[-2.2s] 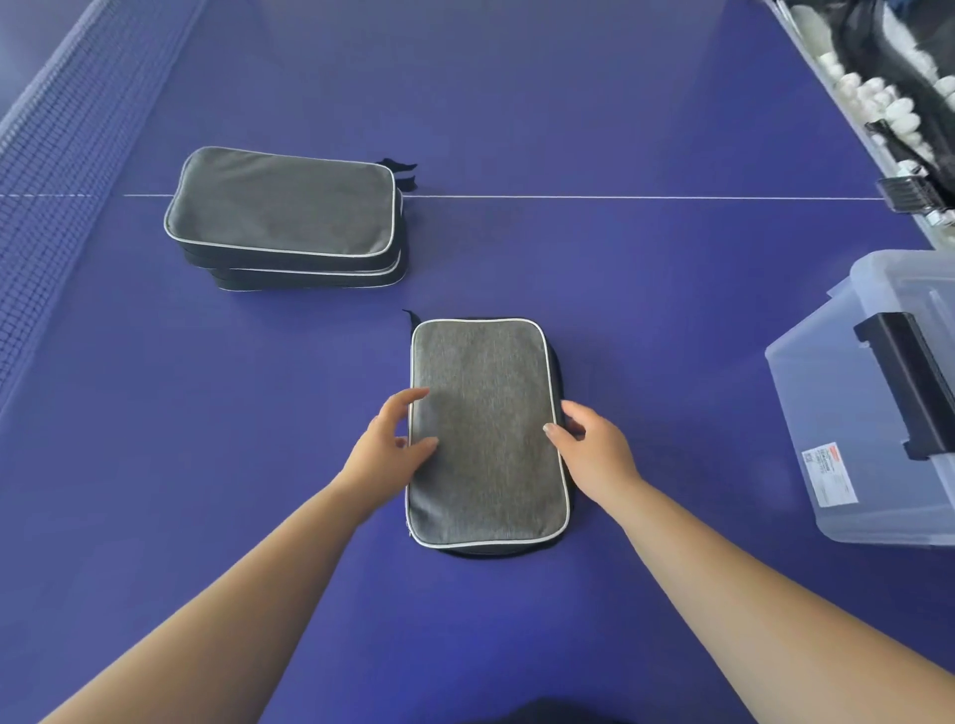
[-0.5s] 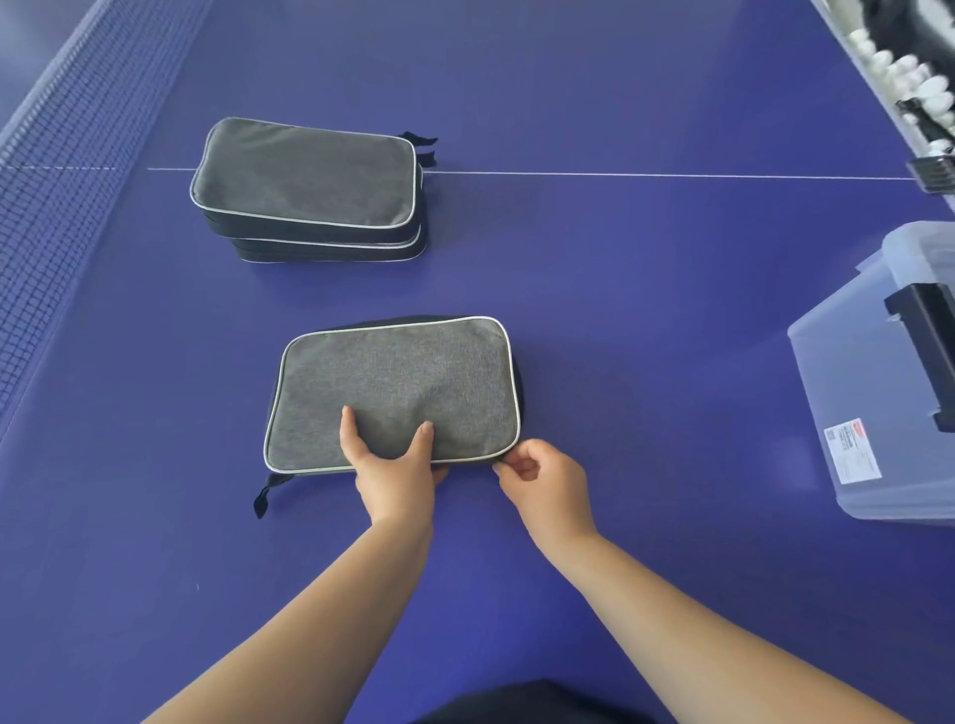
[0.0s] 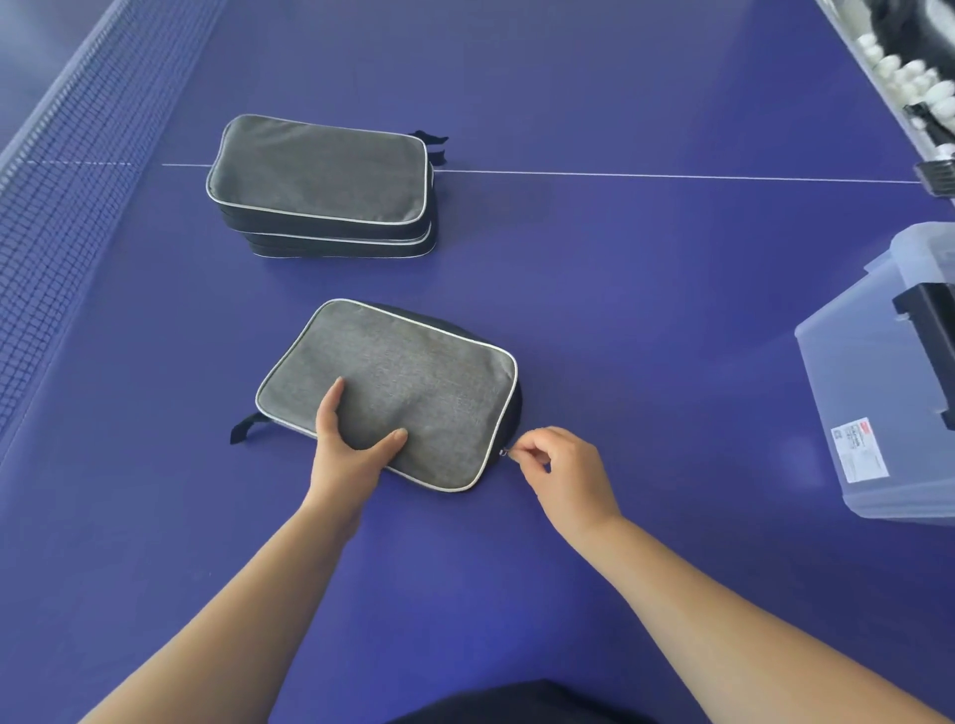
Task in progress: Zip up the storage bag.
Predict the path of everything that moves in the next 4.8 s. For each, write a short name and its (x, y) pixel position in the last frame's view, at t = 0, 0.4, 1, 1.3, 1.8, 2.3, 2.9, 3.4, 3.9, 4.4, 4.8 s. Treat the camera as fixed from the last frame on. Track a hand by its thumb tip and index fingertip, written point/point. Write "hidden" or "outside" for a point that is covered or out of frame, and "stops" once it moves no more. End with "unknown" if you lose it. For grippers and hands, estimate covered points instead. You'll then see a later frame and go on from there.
gray zippered racket bag: (391, 394) (387, 406) (383, 408) (381, 407) (376, 394) (415, 389) (411, 410) (414, 414) (422, 435) stops
left hand: (403, 429)/(345, 378) (373, 438)/(340, 370) (358, 441)/(336, 367) (349, 438)/(333, 365) (396, 392)/(308, 371) (416, 428)/(367, 334) (443, 386)/(374, 339) (464, 395)/(394, 333) (466, 437)/(425, 352) (465, 444)/(429, 359) (459, 420)/(432, 347)
right hand: (519, 453)/(517, 461) (529, 433)/(524, 439) (514, 411)/(507, 418) (492, 383)/(487, 393) (475, 385)/(472, 394) (494, 405)/(491, 413) (539, 401)/(534, 407) (562, 400)/(555, 406) (561, 389)/(554, 397) (536, 346)/(527, 354) (531, 377)/(549, 346)

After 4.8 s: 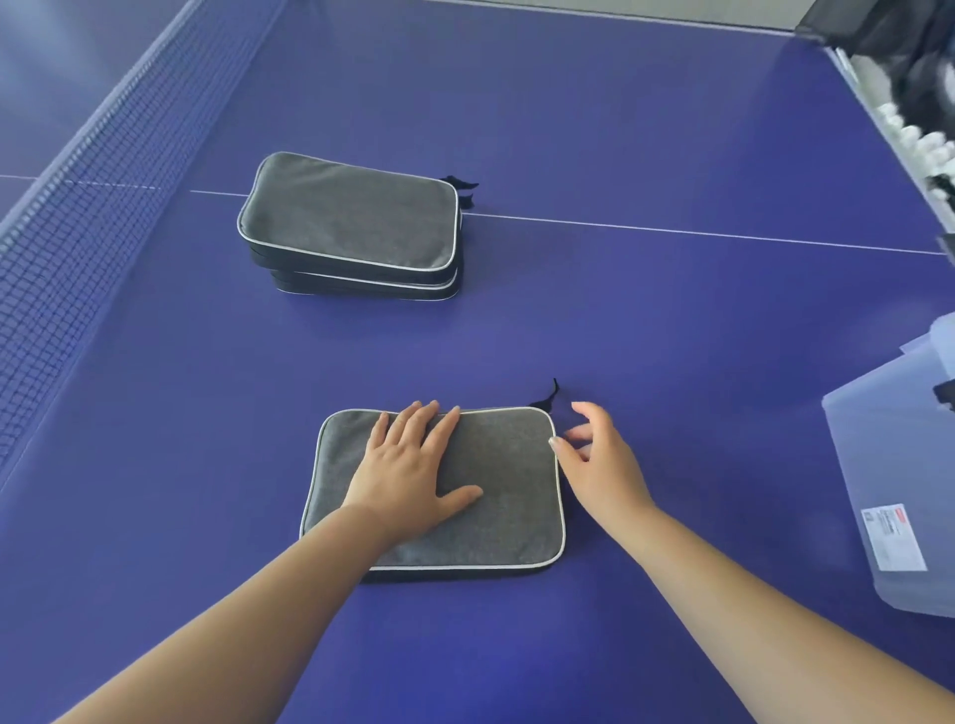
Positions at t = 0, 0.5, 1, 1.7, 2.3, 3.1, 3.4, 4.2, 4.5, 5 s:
gray zippered racket bag: (437, 488) (444, 479) (441, 476) (410, 461) stops
left hand: (480, 481)/(454, 400) (373, 534)/(353, 460) (358, 533)/(344, 453) (496, 517)/(474, 447) (791, 507)/(764, 446) outside outside outside outside outside
right hand: (554, 437)/(572, 404) (515, 510)/(549, 446) (501, 516)/(536, 452) (682, 522)/(697, 468) outside outside outside outside outside outside

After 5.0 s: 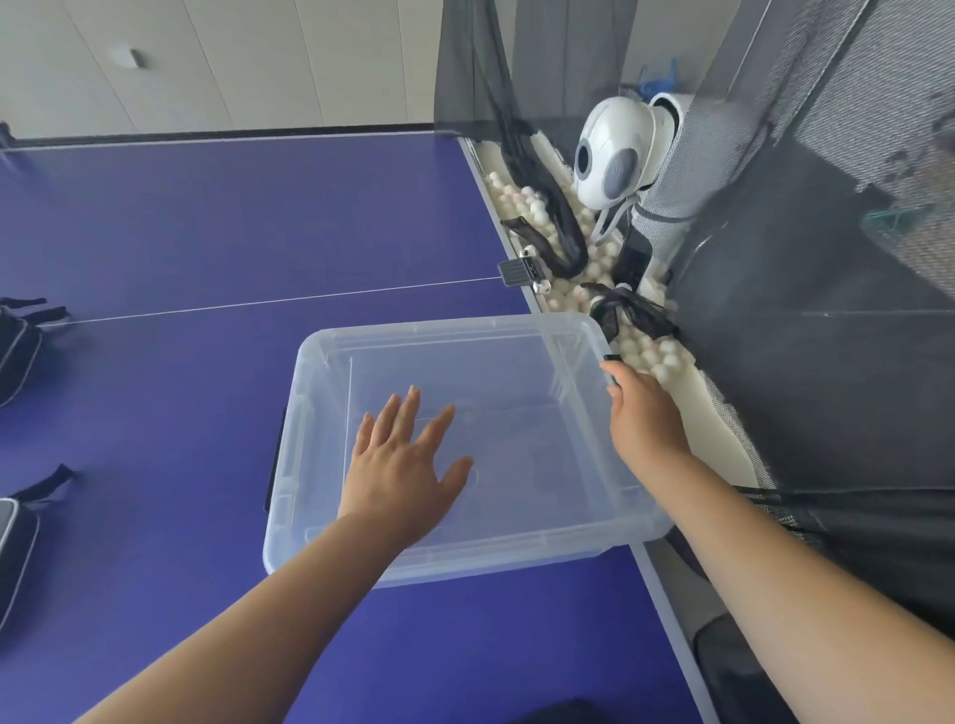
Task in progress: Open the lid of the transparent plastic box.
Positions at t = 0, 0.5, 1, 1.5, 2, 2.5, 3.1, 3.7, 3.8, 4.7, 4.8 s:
transparent plastic box lid: (460, 436) (460, 436) (460, 436) (472, 439) (473, 437) (462, 421) (298, 393) (123, 308) (129, 296) (226, 347) (223, 348)
left hand: (468, 452)/(449, 396) (468, 452)/(449, 395) (467, 449)/(447, 395) (365, 447)/(330, 412) (366, 439)/(335, 409) (352, 431)/(308, 390) (163, 403)/(128, 365) outside outside (155, 372)/(133, 345) (156, 375)/(137, 348)
right hand: (622, 390)/(607, 364) (620, 382)/(620, 351) (609, 388)/(627, 359) (607, 395)/(616, 367) (626, 396)/(615, 363) (589, 374)/(606, 353) (417, 350)/(466, 326) (236, 283)/(283, 252) (238, 271)/(279, 240) (273, 340)/(320, 313) (273, 344)/(321, 315)

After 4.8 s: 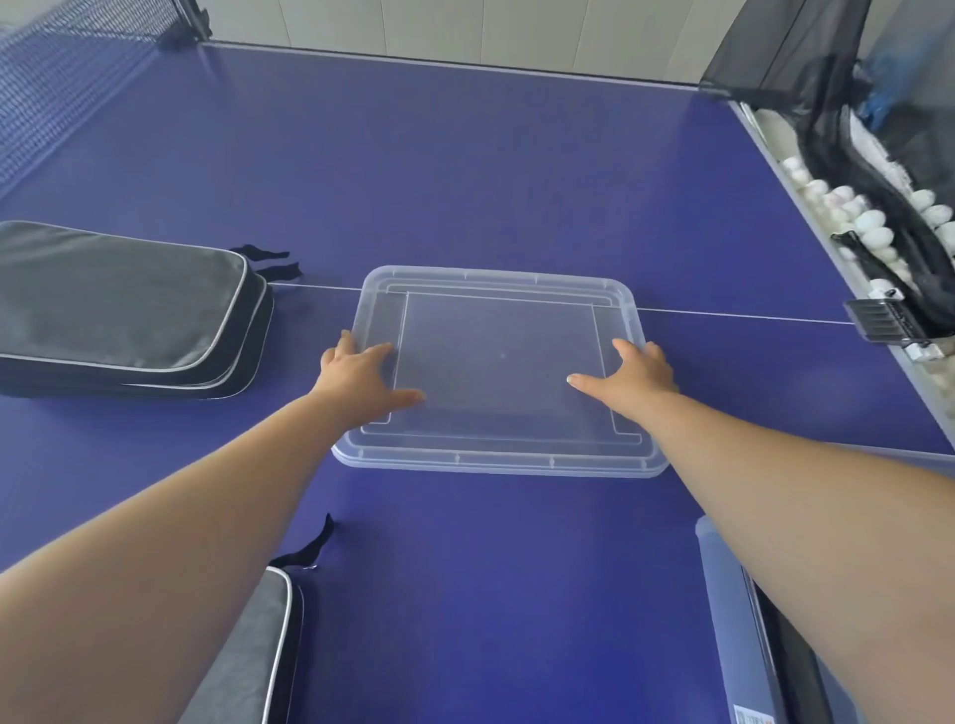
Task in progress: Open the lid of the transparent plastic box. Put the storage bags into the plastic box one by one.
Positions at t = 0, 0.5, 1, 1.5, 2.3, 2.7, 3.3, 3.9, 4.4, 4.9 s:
gray zippered racket bag: (243, 664) (243, 664) (243, 664) (243, 664) (158, 659) (181, 654) (374, 606) (885, 657) outside outside
left hand: (424, 392)/(391, 343) (378, 404)/(351, 344) (195, 573)/(176, 490) outside outside outside outside/(161, 581) outside/(798, 604) outside outside/(909, 588)
right hand: (568, 374)/(619, 339) (569, 407)/(623, 343) (492, 610)/(521, 512) outside/(275, 625) outside/(239, 633) outside/(247, 650) outside/(542, 639) outside outside outside

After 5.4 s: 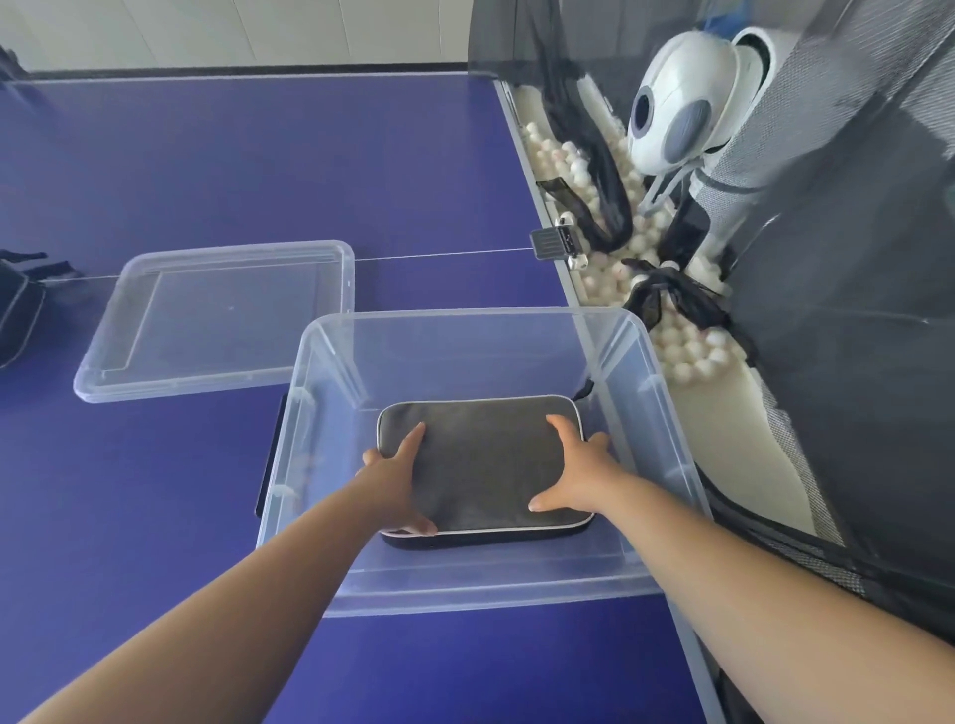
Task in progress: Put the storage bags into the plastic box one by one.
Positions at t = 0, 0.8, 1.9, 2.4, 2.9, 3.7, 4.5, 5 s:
gray zippered racket bag: (482, 466) (464, 501) stops
gray zippered racket bag: (9, 294) (9, 294) (9, 294) (9, 294) (9, 294) (17, 312) outside outside
left hand: (438, 534)/(422, 422) (428, 518)/(414, 429) outside outside outside outside outside outside
right hand: (530, 505)/(550, 414) (471, 502)/(510, 436) outside/(33, 500) outside outside outside outside outside

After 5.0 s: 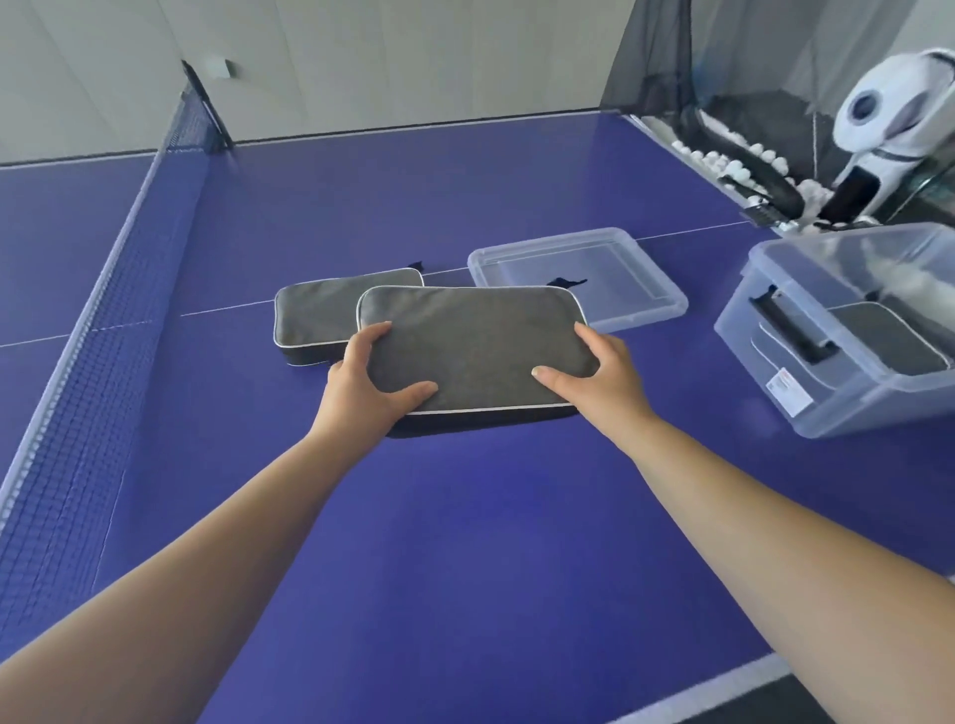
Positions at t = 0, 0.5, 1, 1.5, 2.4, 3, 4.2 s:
gray zippered racket bag: (473, 352) (695, 359) (919, 349) outside (949, 300) (921, 317) outside
left hand: (432, 384)/(389, 323) (647, 390)/(591, 322) (862, 376)/(790, 310) (930, 327)/(870, 262) (912, 341)/(851, 285) (884, 359)/(827, 309) (760, 331)/(734, 294)
right hand: (536, 365)/(577, 321) (767, 366)/(799, 319) outside outside outside/(949, 287) (937, 347)/(914, 301) (829, 304)/(820, 274)

